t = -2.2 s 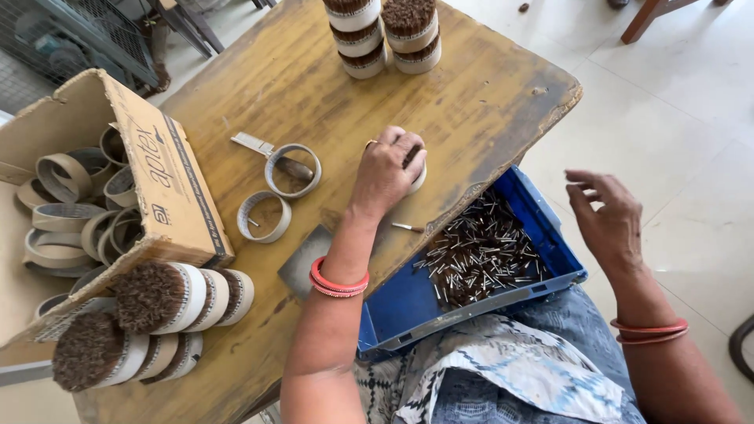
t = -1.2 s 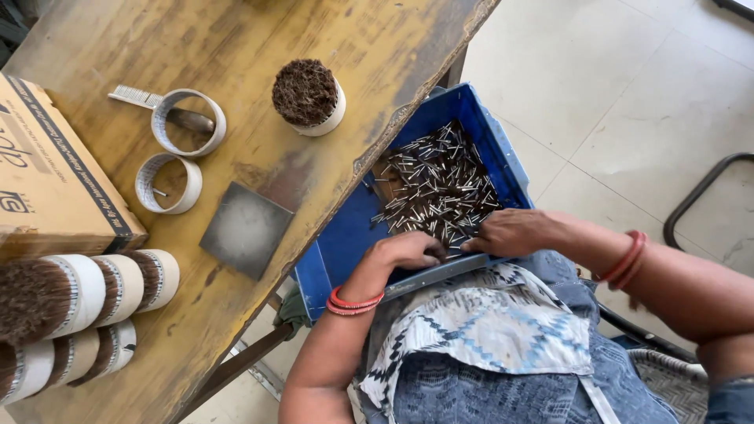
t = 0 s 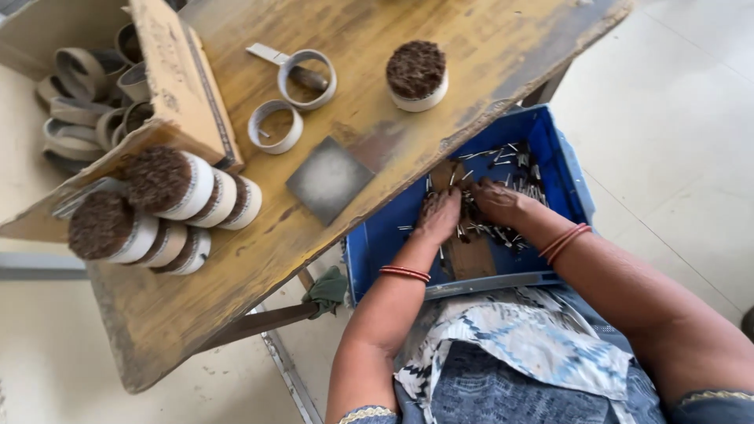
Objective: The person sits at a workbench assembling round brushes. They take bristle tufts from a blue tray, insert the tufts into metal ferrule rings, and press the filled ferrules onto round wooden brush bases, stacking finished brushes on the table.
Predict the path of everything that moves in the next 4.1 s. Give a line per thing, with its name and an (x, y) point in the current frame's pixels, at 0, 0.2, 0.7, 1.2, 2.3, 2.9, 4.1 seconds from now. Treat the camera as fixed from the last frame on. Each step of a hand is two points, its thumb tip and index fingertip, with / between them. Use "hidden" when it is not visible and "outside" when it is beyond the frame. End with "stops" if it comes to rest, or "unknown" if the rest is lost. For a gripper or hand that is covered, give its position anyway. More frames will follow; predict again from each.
bunch of bristle tufts: hidden (457, 192) (456, 179) (460, 177) (465, 180) (466, 183) (451, 182)
left hand: (452, 202)/(456, 197) (455, 201)/(448, 196) (465, 181)/(469, 184) (485, 188)/(481, 192) (481, 196)/(473, 178) (487, 190)/(478, 177) (444, 164)/(453, 165)
right hand: (479, 211)/(474, 195) (469, 207)/(470, 191) (463, 209)/(467, 187) (494, 163)/(488, 156) (475, 183)/(469, 162) (479, 186)/(476, 164) (460, 219)/(443, 191)

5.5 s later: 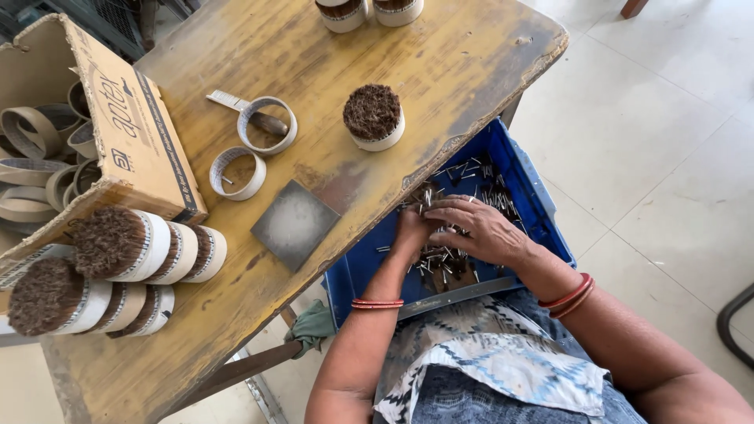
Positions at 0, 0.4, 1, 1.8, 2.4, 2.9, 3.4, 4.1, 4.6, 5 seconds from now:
left hand: (446, 210)/(449, 201) (437, 212)/(437, 200) (426, 203)/(436, 200) (437, 208)/(438, 203) (448, 224)/(449, 206) (444, 228)/(445, 209) (442, 217)/(444, 209) (450, 231)/(448, 219) (454, 226)/(454, 214) (435, 206)/(443, 198)
right hand: (437, 240)/(427, 208) (442, 234)/(422, 216) (442, 228)/(439, 215) (443, 237)/(437, 222) (444, 231)/(433, 210) (444, 231)/(435, 222) (438, 231)/(433, 211) (447, 234)/(433, 223) (449, 245)/(432, 231) (454, 233)/(442, 221)

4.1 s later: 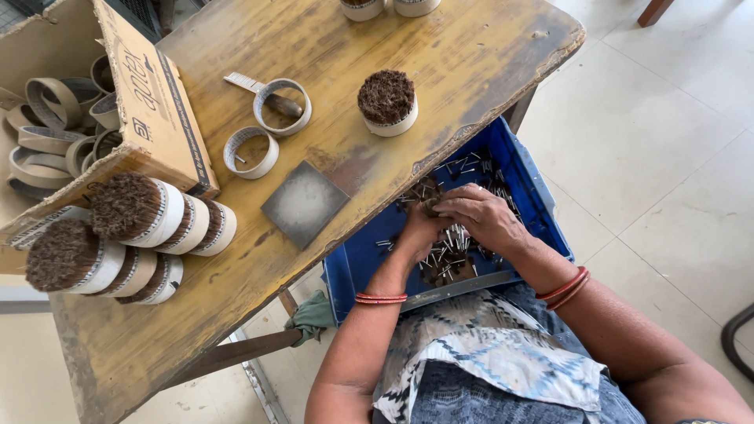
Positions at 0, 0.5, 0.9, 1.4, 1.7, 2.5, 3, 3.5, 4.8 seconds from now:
bunch of bristle tufts: (425, 197) (427, 197) (435, 195) (431, 201) (434, 205) (428, 202) (435, 198) stops
left hand: (453, 220)/(452, 209) (458, 216)/(458, 204) (440, 192)/(448, 185) (457, 218)/(450, 201) (456, 218)/(450, 200) (454, 217)/(455, 204) (449, 211)/(455, 200) (458, 208)/(457, 198) (457, 216)/(453, 197)
right hand: (450, 218)/(437, 207) (451, 230)/(436, 214) (457, 217)/(446, 203) (448, 213)/(439, 195) (450, 210)/(439, 189) (434, 237)/(426, 190) (441, 230)/(434, 219) (449, 208)/(441, 187) (449, 206)/(446, 192)

